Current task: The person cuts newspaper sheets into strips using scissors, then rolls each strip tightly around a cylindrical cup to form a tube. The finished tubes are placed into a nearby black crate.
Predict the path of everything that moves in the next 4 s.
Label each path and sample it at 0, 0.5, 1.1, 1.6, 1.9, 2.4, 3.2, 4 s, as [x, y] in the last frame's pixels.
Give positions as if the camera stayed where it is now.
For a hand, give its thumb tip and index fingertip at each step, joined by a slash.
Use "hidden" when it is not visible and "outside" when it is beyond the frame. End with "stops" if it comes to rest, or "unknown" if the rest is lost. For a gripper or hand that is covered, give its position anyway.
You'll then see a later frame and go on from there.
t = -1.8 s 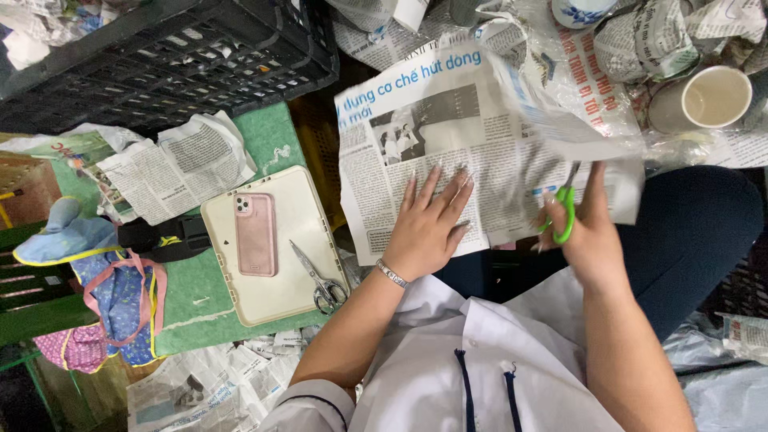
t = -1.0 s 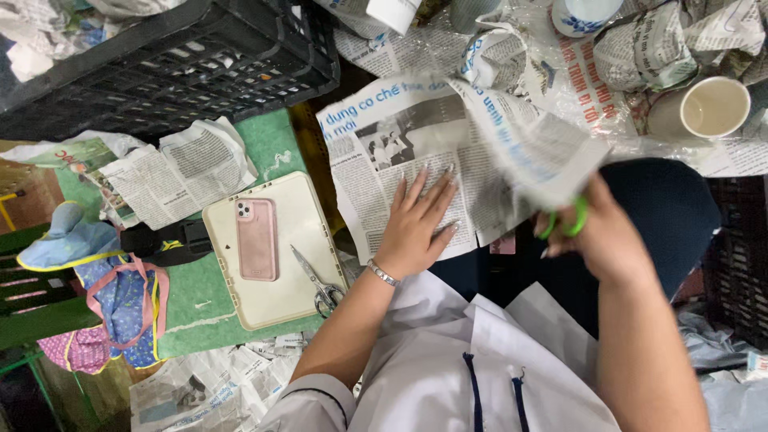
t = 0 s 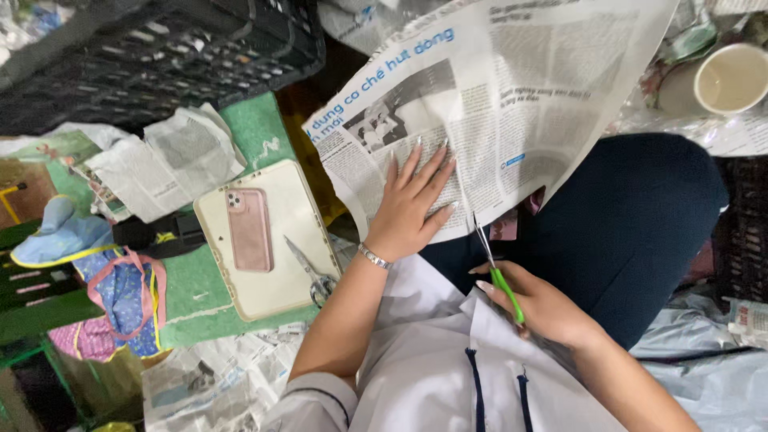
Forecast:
green-handled scissors: [496, 274] [485, 244] [482, 239] [481, 239] [476, 234] [472, 229] [478, 222] [488, 200]
newspaper sheet with blue headline and photo: [444, 132] [412, 144] [403, 142] [395, 147] [394, 152] [386, 149] [400, 160] [414, 177]
loose newspaper page: hidden hidden hidden hidden hidden hidden [324, 237] [312, 190]
left hand: [452, 209]/[450, 163] [451, 216]/[438, 162] [452, 227]/[426, 160] [454, 221]/[418, 159] [460, 226]/[422, 160] [448, 222]/[428, 172] [445, 220]/[437, 187] [401, 204]/[379, 175]
right hand: [481, 290]/[476, 276] [471, 262]/[466, 246] [473, 256]/[477, 258] [471, 250]/[472, 248] [465, 247]/[466, 247] [460, 240]/[464, 243] [450, 214]/[454, 203] [461, 194]/[466, 178]

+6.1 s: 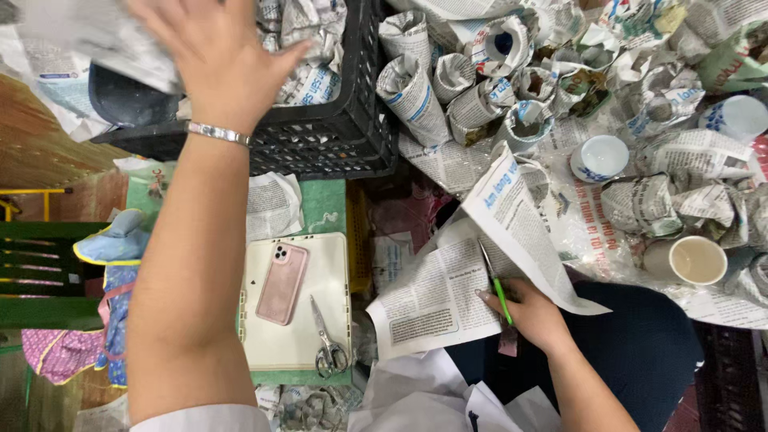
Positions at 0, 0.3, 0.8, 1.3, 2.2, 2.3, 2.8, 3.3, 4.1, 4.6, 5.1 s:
green-handled scissors: [497, 286] [497, 291] [495, 293] [497, 303] [492, 294] [494, 299] [497, 307] [505, 309] [517, 328] [503, 316] [506, 306]
newspaper sheet with blue headline and photo: [450, 282] [446, 286] [442, 274] [434, 271] [433, 276] [433, 279] [446, 282] [430, 258] [419, 276] [426, 271] [434, 272]
loose newspaper page: [96, 42] [153, 9] [190, 35] [169, 62] outside outside outside hidden hidden hidden hidden
curled newspaper page with blue lettering: [456, 8] [456, 8] [456, 8] [456, 8] outside outside outside hidden hidden hidden hidden
left hand: [285, 41]/outside [195, 27]/outside [238, 96]/[204, 46] [278, 162]/[234, 107] [475, 40]/[465, 7] [453, 22]/outside outside [454, 281]/[447, 252] [482, 309]/[466, 272] [483, 317]/[467, 272] [483, 316]/[471, 274]
right hand: [486, 298]/[498, 293] [484, 302]/[494, 294] [483, 303]/[495, 299] [483, 310]/[493, 291] [482, 306]/[492, 294] [479, 304]/[491, 290] [481, 307]/[495, 295] [485, 311]/[490, 297] [508, 338]/[504, 328] [491, 327]/[490, 318] [495, 323]/[497, 311]

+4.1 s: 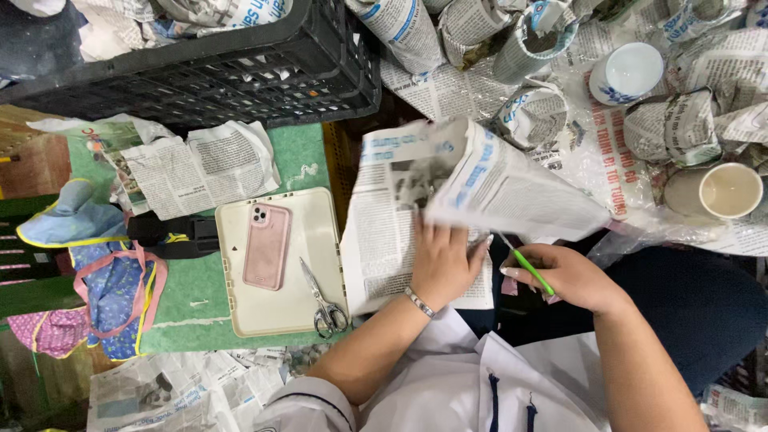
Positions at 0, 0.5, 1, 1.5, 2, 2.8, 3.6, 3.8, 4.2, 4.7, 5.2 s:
green-handled scissors: [522, 260] [506, 250] [508, 239] [519, 237] [515, 244] [511, 231] [588, 165] [620, 143] [543, 149] [542, 153] [590, 128]
newspaper sheet with blue headline and photo: [414, 216] [421, 209] [429, 209] [422, 212] [422, 228] [426, 228] [412, 244] [416, 247] [424, 247] [427, 242] [430, 240]
newspaper offcut strip: hidden hidden hidden hidden hidden hidden [578, 146] [589, 124] [568, 99] [576, 110] [575, 80]
left hand: [484, 244]/[465, 206] [485, 252]/[467, 205] [486, 252]/[471, 207] [490, 252]/[474, 209] [486, 249]/[471, 213] [491, 252]/[472, 204] [472, 265]/[454, 222] [471, 261]/[455, 221] [475, 260]/[457, 218] stops
right hand: [513, 271]/[508, 262] [494, 262]/[492, 253] [498, 257]/[500, 245] [506, 249]/[504, 231] [508, 262]/[504, 245] [498, 240]/[498, 237] [565, 171]/[580, 155] [586, 155]/[633, 112] [536, 174]/[570, 119] [504, 178]/[567, 131] [561, 165]/[587, 114]

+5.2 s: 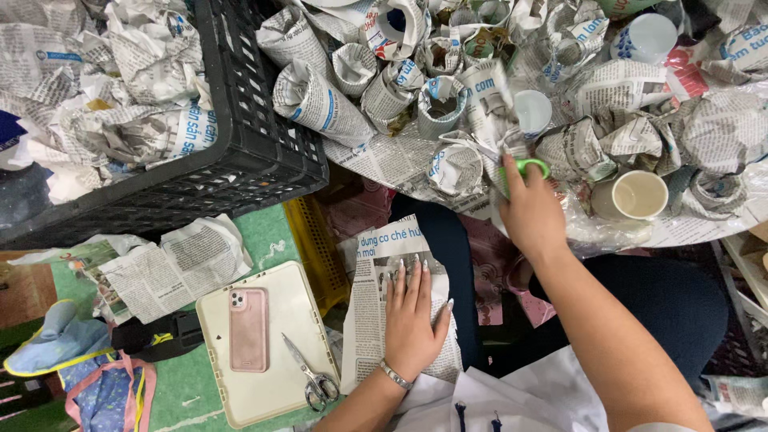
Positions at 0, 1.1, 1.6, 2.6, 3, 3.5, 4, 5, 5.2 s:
cream cylindrical cup: [631, 196] [631, 197] [629, 224] [452, 329] [433, 344] [435, 337] [438, 344] [437, 333] [438, 326]
newspaper sheet with blue headline and photo: [400, 300] [414, 288] [424, 282] [437, 275] [440, 272] [439, 268] [438, 271] [447, 275] [446, 274]
newspaper offcut strip: [494, 132] [517, 192] stops
left hand: [446, 306]/[424, 269] [454, 296]/[433, 257] [450, 292]/[439, 257] [431, 383]/[408, 320] [396, 369]/[393, 342] [423, 398]/[403, 348] [425, 364]/[437, 344] [427, 363]/[432, 304] [432, 351]/[430, 297]
right hand: [506, 204]/[514, 157] [604, 218]/[632, 198] [606, 251]/[619, 254] [458, 358]/[454, 341] [445, 371]/[439, 352] [445, 366]/[438, 348] [452, 387]/[444, 349] [488, 349]/[480, 338] [472, 360]/[470, 333]

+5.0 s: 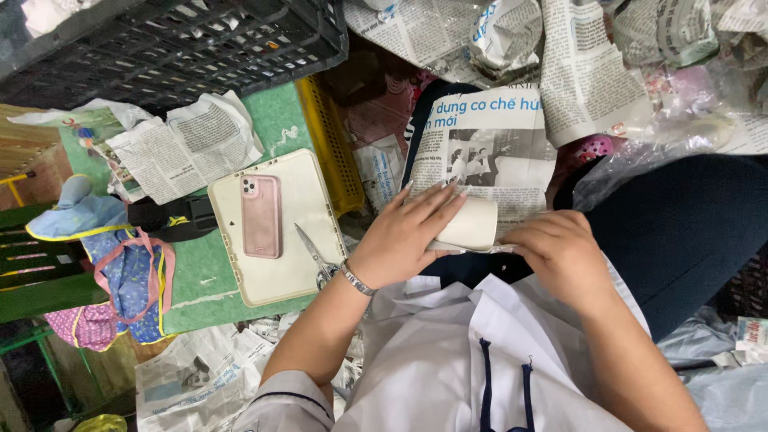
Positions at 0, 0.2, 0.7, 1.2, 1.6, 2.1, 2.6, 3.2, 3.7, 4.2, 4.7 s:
cream cylindrical cup: [466, 223] [467, 215] [473, 219] [473, 227] [476, 228] [474, 234] [464, 252] [474, 248] [466, 249] [462, 245] [461, 233]
newspaper sheet with blue headline and photo: [482, 166] [481, 164] [477, 165] [468, 189] [462, 192] [468, 197] [455, 211] [443, 209] [457, 198] [451, 196] [450, 189]
left hand: [449, 256]/[462, 193] [456, 244]/[461, 186] [411, 252]/[412, 242] [399, 281]/[403, 221] [395, 239]/[399, 242] [410, 213]/[419, 221] [403, 201]/[414, 202] [405, 198]/[409, 192] [410, 198]/[413, 194] [388, 219]/[376, 203] [468, 295]/[471, 233]
right hand: [516, 249]/[509, 236] [497, 257]/[498, 231] [494, 251]/[492, 235] [500, 257]/[493, 243] [505, 256]/[497, 243] [502, 263]/[495, 249] [496, 279]/[491, 265] [503, 278]/[497, 264] [493, 276]/[488, 261] [488, 276]/[484, 261] [489, 258]/[485, 248]

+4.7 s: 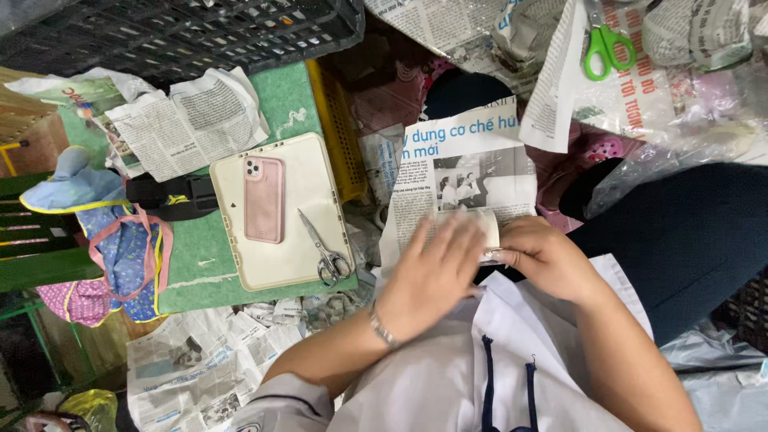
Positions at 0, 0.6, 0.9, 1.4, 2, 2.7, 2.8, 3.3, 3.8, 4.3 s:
cream cylindrical cup: [472, 232] [471, 227] [462, 222] [463, 231] [463, 209] [476, 201] [479, 203] [456, 207] [504, 260] [521, 317]
newspaper sheet with blue headline and photo: [462, 186] [471, 196] [465, 195] [460, 219] [463, 209] [476, 201] [479, 203] [486, 203] [509, 254] [527, 301]
left hand: [475, 295]/[483, 233] [470, 246]/[472, 197] [463, 254]/[444, 196] [464, 274]/[446, 216] [452, 258]/[447, 203] [444, 226]/[461, 168] [453, 224]/[467, 172] [477, 239]/[438, 172] [516, 308]/[512, 217] [489, 363]/[542, 297]
right hand: [497, 259]/[494, 248] [480, 266]/[473, 228] [482, 260]/[463, 212] [482, 258]/[474, 203] [477, 241]/[458, 176] [480, 235]/[492, 181] [484, 233]/[499, 185] [581, 228]/[550, 188] [528, 306]/[537, 276] [553, 318]/[530, 258]

